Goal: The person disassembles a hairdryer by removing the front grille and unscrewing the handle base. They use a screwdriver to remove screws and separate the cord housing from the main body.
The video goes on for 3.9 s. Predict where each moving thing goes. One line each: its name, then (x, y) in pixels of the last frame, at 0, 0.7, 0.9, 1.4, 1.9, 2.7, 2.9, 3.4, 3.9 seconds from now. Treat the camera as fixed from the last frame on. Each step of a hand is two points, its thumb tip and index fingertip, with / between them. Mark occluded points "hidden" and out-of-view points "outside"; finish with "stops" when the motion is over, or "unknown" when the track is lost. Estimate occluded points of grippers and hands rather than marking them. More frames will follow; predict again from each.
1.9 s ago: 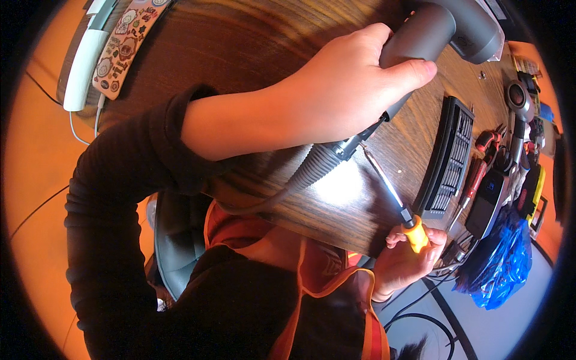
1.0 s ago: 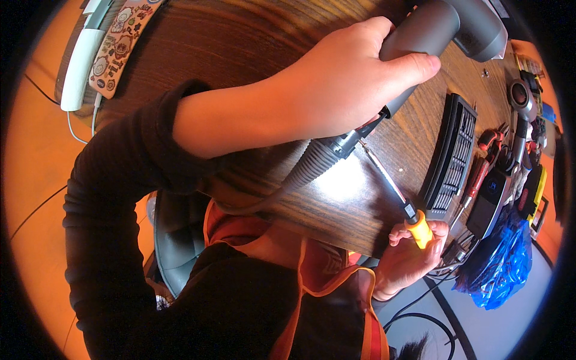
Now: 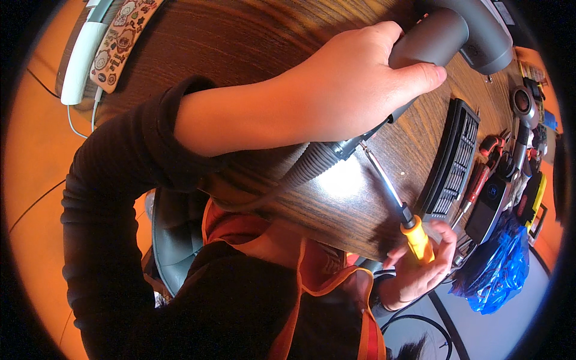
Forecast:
yellow-handled screwdriver: (405, 213) (410, 215) (409, 216) (411, 213) (411, 213) (417, 217) (413, 216) (425, 222) (424, 161)
right hand: (441, 261)/(432, 226) (451, 266)/(448, 231) (448, 256)/(447, 234) (444, 256)/(449, 222) (429, 257)/(451, 226) (426, 259)/(457, 239) (453, 270)/(461, 226) (428, 254)/(451, 257) (405, 199)/(422, 189)

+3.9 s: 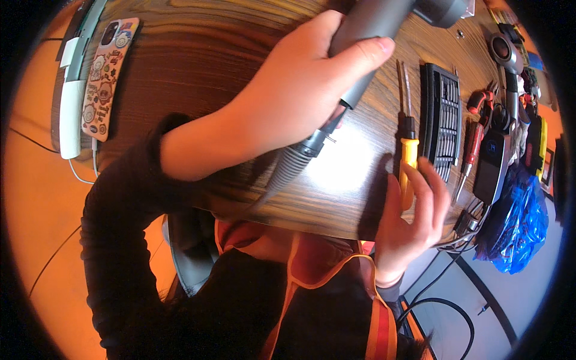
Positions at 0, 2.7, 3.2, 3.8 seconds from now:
small metal screw: (331, 139) (340, 148) stops
right hand: (399, 176)/(412, 164) (338, 154)/(346, 152) stops

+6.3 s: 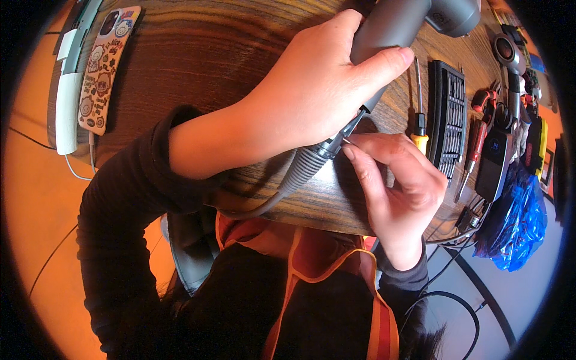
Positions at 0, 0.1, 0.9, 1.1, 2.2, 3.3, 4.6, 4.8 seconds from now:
grey hair dryer with cord: (385, 33) (385, 32) (364, 13) (371, 14) (405, 30) hidden (429, 8) outside
left hand: (411, 57)/(382, 53) (404, 57)/(381, 48) (345, 26)/(341, 33) (354, 33)/(346, 43) (408, 73)/(373, 55) (412, 105)/(387, 56) (415, 28)/(407, 37) outside/(412, 22)
right hand: (352, 150)/(356, 139) (356, 152)/(359, 137) (329, 147)/(335, 152) (346, 172)/(356, 168) unknown

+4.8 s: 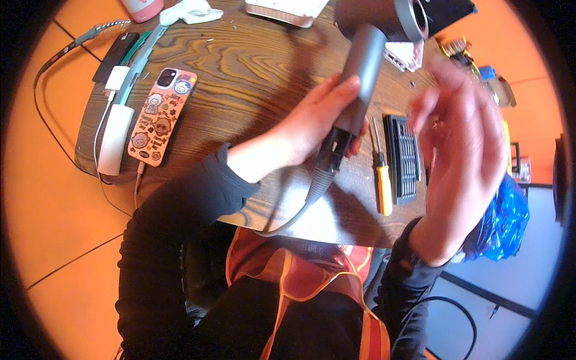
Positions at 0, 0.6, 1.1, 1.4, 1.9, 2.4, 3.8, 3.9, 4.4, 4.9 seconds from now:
grey hair dryer with cord: (362, 76) (351, 85) (340, 88) (328, 89) (326, 89) (325, 91) (342, 97) (342, 95) (334, 101) (345, 104)
left hand: (351, 75)/(366, 96) (338, 62)/(372, 82) (363, 91)/(354, 85) (352, 82)/(343, 83) (348, 74)/(336, 76) (345, 72)/(334, 75) (359, 60)/(343, 47) (360, 57)/(341, 41) (368, 80)/(333, 51) (364, 61)/(359, 74)
right hand: (454, 87)/(421, 66) (322, 189)/(307, 175) (325, 161)/(315, 167) (324, 157)/(311, 170) (322, 179)/(313, 195) (326, 182)/(318, 197) (387, 169)/(379, 210) (386, 169)/(374, 210) (318, 170)/(341, 162) (370, 153)/(335, 181)

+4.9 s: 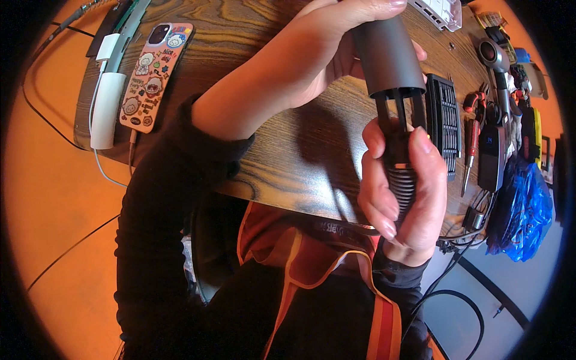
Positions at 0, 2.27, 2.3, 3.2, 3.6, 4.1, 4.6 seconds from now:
grey hair dryer with cord: (385, 45) (364, 6) (365, 6) outside outside outside outside
left hand: outside/(399, 16) (381, 67)/outside (382, 68)/(389, 0) (380, 50)/outside (374, 48)/outside (361, 22)/outside (357, 23)/outside
right hand: (420, 114)/(371, 148) (505, 153)/(504, 139) (504, 150)/(504, 139) (442, 129)/(371, 163) (421, 135)/(377, 144) (482, 84)/(464, 59) (544, 205)/(462, 54)

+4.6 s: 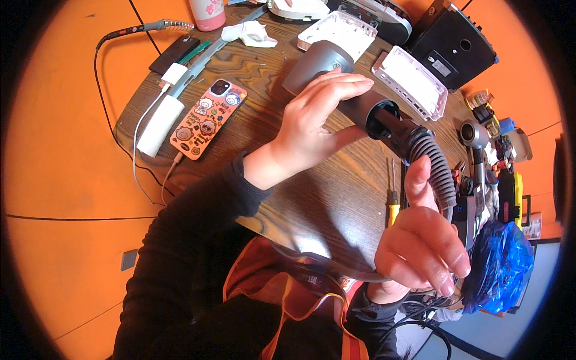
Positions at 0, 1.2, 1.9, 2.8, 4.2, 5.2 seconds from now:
grey hair dryer with cord: (355, 99) (368, 131) (387, 161) (386, 169) (374, 148) (381, 161)
yellow-handled screwdriver: (394, 202) (397, 202) (440, 263) (427, 261) (437, 239) (433, 254)
left hand: (354, 121)/(367, 84) (365, 152)/(368, 125) (372, 177)/(401, 158) (374, 182)/(400, 169) (393, 169)/(397, 153) (404, 180)/(403, 172)
right hand: (463, 215)/(395, 143) (387, 229)/(402, 218) (433, 302)/(447, 292) (408, 305)/(421, 298) (414, 267)/(432, 255) (413, 284)/(433, 271)

